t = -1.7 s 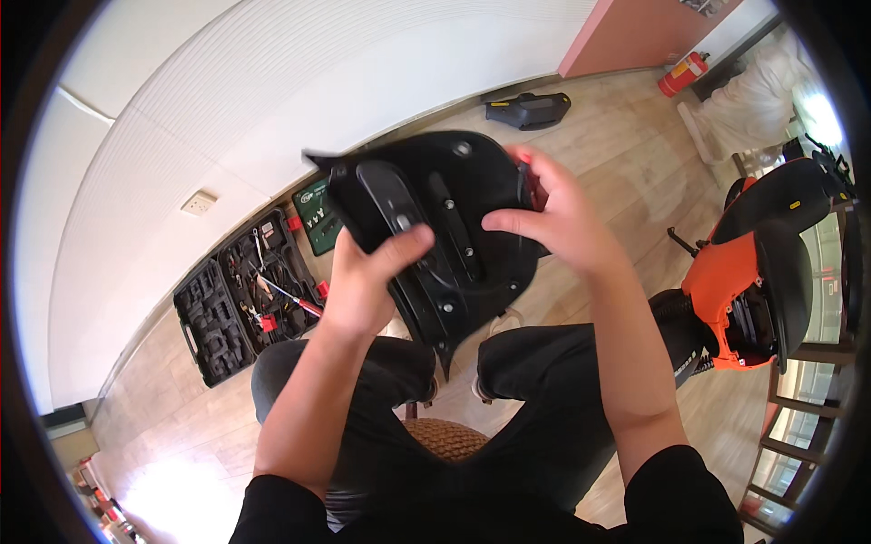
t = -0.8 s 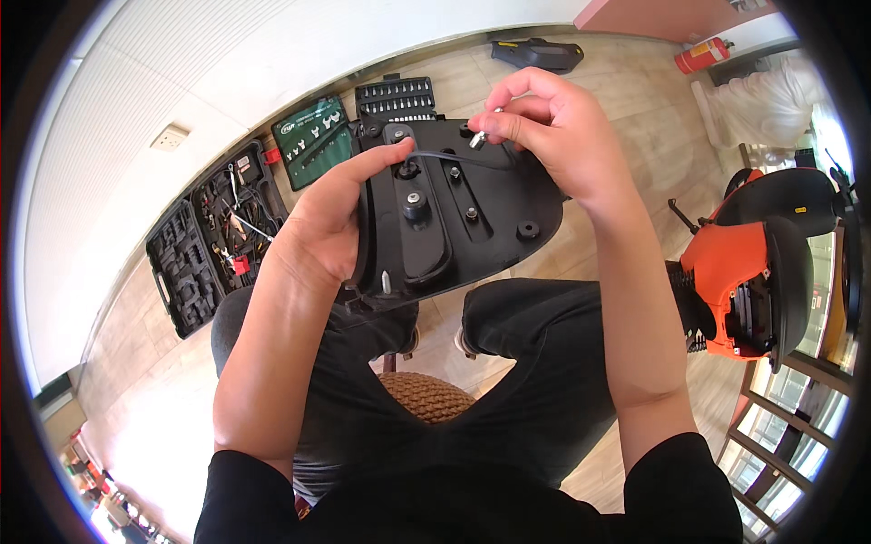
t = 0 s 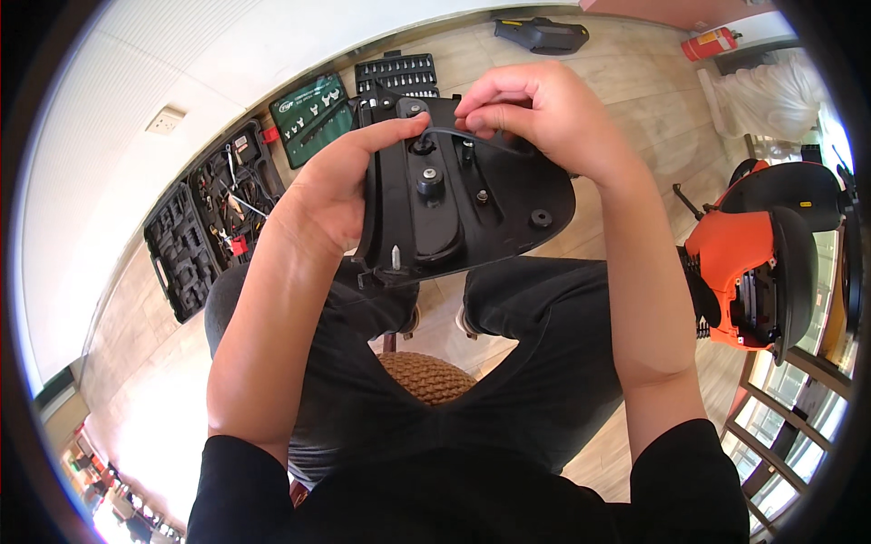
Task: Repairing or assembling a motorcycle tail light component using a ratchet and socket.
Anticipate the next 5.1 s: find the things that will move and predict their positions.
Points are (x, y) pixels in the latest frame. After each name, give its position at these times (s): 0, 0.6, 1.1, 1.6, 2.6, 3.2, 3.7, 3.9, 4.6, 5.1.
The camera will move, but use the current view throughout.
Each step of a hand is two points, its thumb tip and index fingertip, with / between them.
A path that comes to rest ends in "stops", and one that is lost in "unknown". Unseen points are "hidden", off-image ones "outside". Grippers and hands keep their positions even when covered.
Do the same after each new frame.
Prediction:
small chrome socket: (467, 147) (474, 158) (472, 159) (475, 165) (471, 146) (481, 133) (478, 135) (475, 141) (469, 170) (472, 164)
left hand: (418, 117)/(438, 136) (428, 124)/(448, 142) (426, 124)/(447, 143) (430, 130)/(447, 150) (427, 121)/(445, 136) (439, 119)/(453, 119) (432, 119)/(454, 132) (430, 121)/(450, 136) (430, 134)/(451, 152) (433, 131)/(451, 147)
right hand: (478, 117)/(468, 116) (470, 131)/(481, 124) (488, 133)/(474, 130) (482, 146)/(482, 139) (478, 161)/(470, 142) (483, 147)/(491, 134) (484, 159)/(477, 130) (488, 156)/(477, 135) (472, 146)/(472, 146) (482, 145)/(481, 146)

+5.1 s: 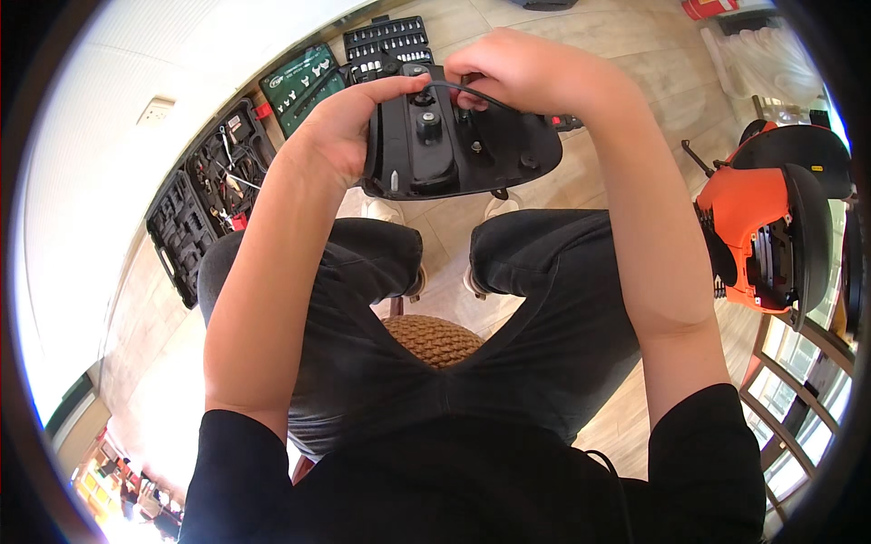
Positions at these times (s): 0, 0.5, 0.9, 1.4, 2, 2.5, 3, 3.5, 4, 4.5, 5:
black tail light assembly: (456, 136) (494, 181) (502, 145) (161, 155) (225, 319) (273, 320) (263, 320) (270, 308) (264, 279) (269, 268) (257, 255)
silver combination wrench: (225, 144) (225, 144) (225, 144) (225, 144) (225, 144) (225, 144) (225, 144) (225, 144) (225, 144) (233, 158) (197, 147)
left hand: (418, 77)/(438, 91) (472, 114)/(480, 121) (501, 115)/(482, 108) (118, 172)/(134, 149) (208, 337)/(213, 320) (257, 333)/(266, 318) (246, 335)/(255, 319) (254, 321)/(264, 305) (248, 297)/(259, 281) (255, 283)/(266, 269) (245, 271)/(252, 260)
right hand: (471, 89)/(471, 90) (498, 117)/(524, 113) (539, 30)/(541, 45) (440, 55)/(436, 58) (456, 78)/(452, 70) (352, 243)/(351, 250) (376, 295)/(377, 260) (324, 288)/(281, 253) (243, 143)/(243, 140) (238, 143)/(239, 143) (212, 139)/(211, 137)

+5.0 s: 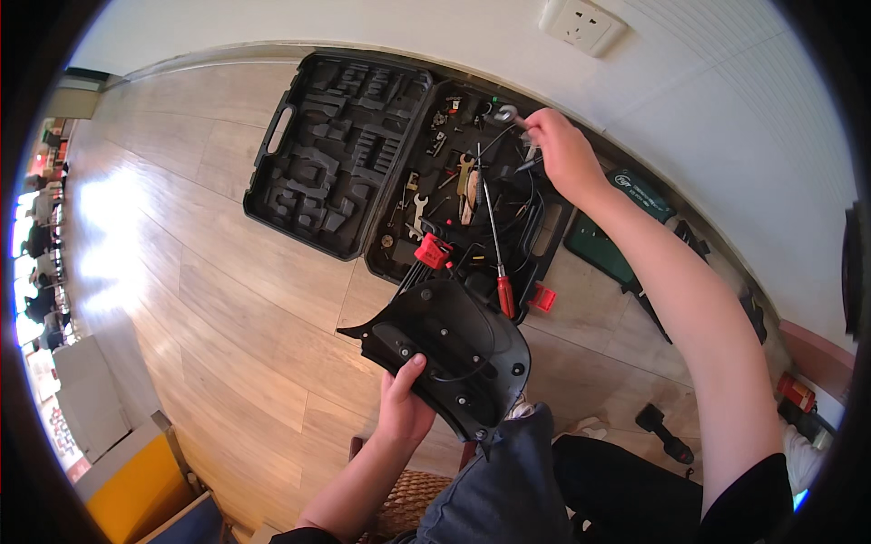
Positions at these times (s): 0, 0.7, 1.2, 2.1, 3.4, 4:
black tail light assembly: (446, 351) (442, 346) (435, 346) (427, 358) (439, 367) (439, 365)
silver combination wrench: (519, 121) (509, 188) (488, 175) (508, 270) (512, 241) (511, 240)
left hand: (417, 356)/(423, 331) (418, 349)/(420, 325) (413, 350)/(409, 327) (398, 359)/(413, 342) (419, 363)/(420, 345) (419, 362)/(420, 342)
right hand: (532, 135)/(534, 131) (527, 203)/(531, 164) (514, 187)/(507, 174) (503, 282)/(506, 276) (499, 293)/(510, 283) (490, 302)/(506, 292)

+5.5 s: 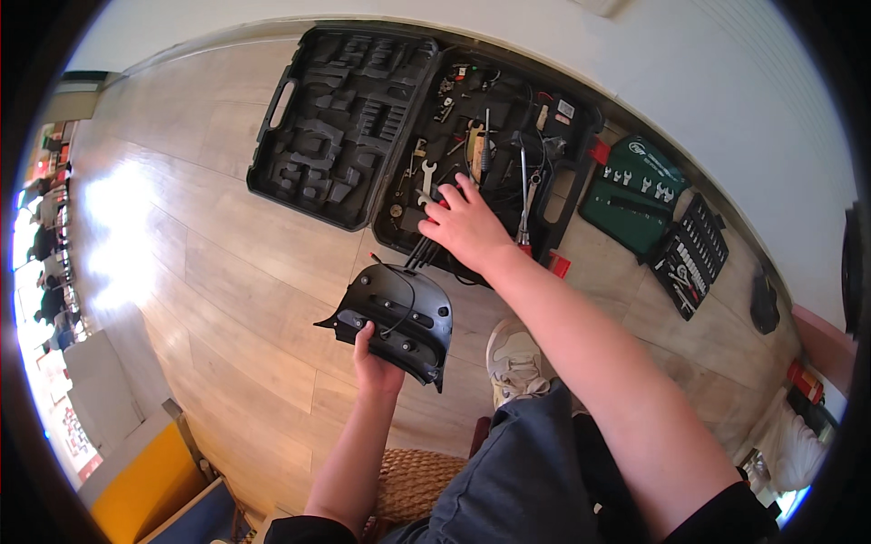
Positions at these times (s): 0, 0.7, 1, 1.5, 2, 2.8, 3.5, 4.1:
black tail light assembly: (393, 320) (398, 318) (411, 317) (438, 328) (462, 333) (438, 321) stops
hex key set in red holder: (434, 224) (500, 184) (508, 186) (516, 187) (516, 187) (487, 173) (484, 177) (479, 187)
left hand: (365, 324)/(379, 307) (372, 320)/(387, 304) (384, 320)/(396, 304) (410, 326)/(418, 311) (440, 330)/(452, 313) (411, 322)/(424, 306) stops
right hand: (442, 229)/(432, 225) (502, 189)/(504, 169) (516, 209)/(513, 175) (575, 306)/(574, 295) (630, 363)/(638, 361) (483, 189)/(479, 183) (489, 183)/(471, 160) (488, 190)/(456, 161)

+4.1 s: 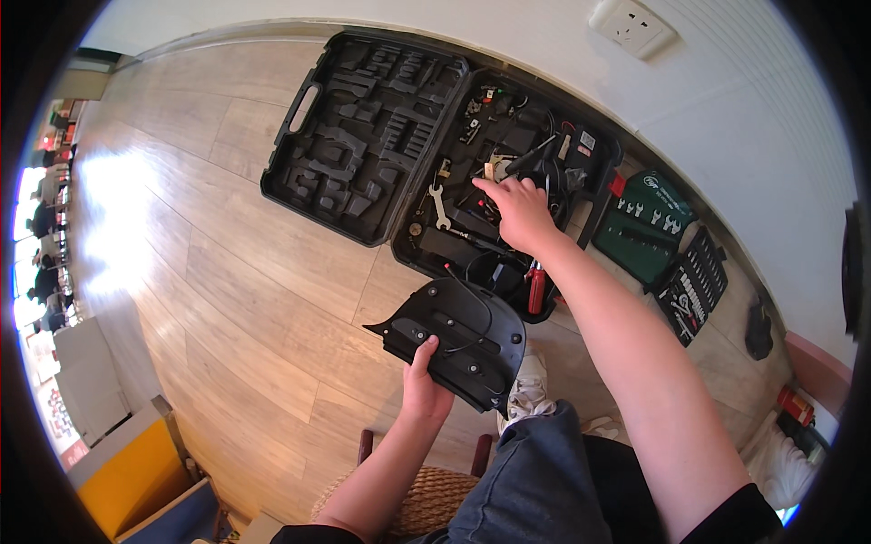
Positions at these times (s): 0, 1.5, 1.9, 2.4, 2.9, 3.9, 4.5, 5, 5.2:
black tail light assembly: (453, 339) (547, 331) (594, 328) (594, 362) (602, 365) (637, 365) (646, 383) (636, 393) (628, 397)
small chrome socket: hidden (676, 274) (676, 274) (676, 274) (673, 272) (700, 364) (681, 375) (699, 394) (706, 401)
hex key set in red holder: (501, 211) (521, 230) stops
wooden-handled tool: (491, 171) (478, 189) stops
left hand: (429, 338)/(441, 324) (533, 317)/(535, 297) (594, 317)/(589, 302) (590, 344)/(587, 338) (601, 350)/(596, 343) (638, 351)/(635, 331) (652, 368)/(649, 345) (643, 367)/(639, 354) (635, 362)/(633, 359)
right hand: (508, 213)/(479, 183) (664, 383)/(659, 376) (676, 319)/(679, 309) (670, 309)/(672, 302) (652, 290)/(654, 288) (699, 366)/(693, 358) (675, 377)/(683, 370) (655, 375)/(656, 370) (649, 375)/(651, 370)

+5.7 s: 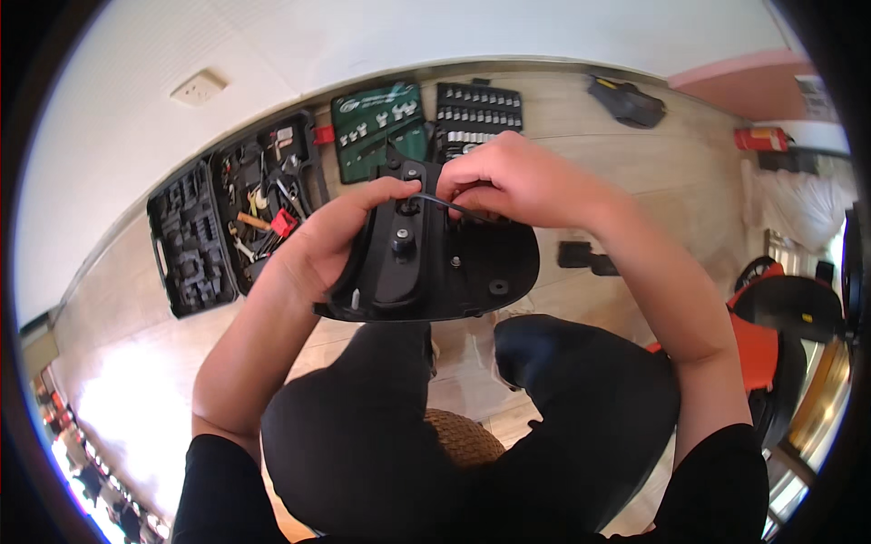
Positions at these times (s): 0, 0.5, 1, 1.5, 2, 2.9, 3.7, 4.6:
black tail light assembly: (433, 254) (557, 379) (566, 374) (559, 366) (569, 366) (580, 371) (565, 349) (582, 372)
small chrome socket: (455, 218) (582, 357) (585, 333) (583, 342) (593, 319) (602, 307) (585, 298) (606, 317)
left hand: (407, 186)/(435, 208) (563, 306)/(568, 331) (572, 310)/(590, 331) (556, 297)/(574, 319) (568, 301)/(576, 320) (579, 313)/(583, 316) (569, 302)/(563, 301) (591, 335)/(584, 310)
right hand: (463, 206)/(457, 204) (602, 337)/(607, 331) (606, 319)/(600, 317) (603, 319)/(605, 318) (609, 321)/(604, 308) (625, 311)/(611, 304) (597, 312)/(589, 301) (628, 317)/(624, 315)

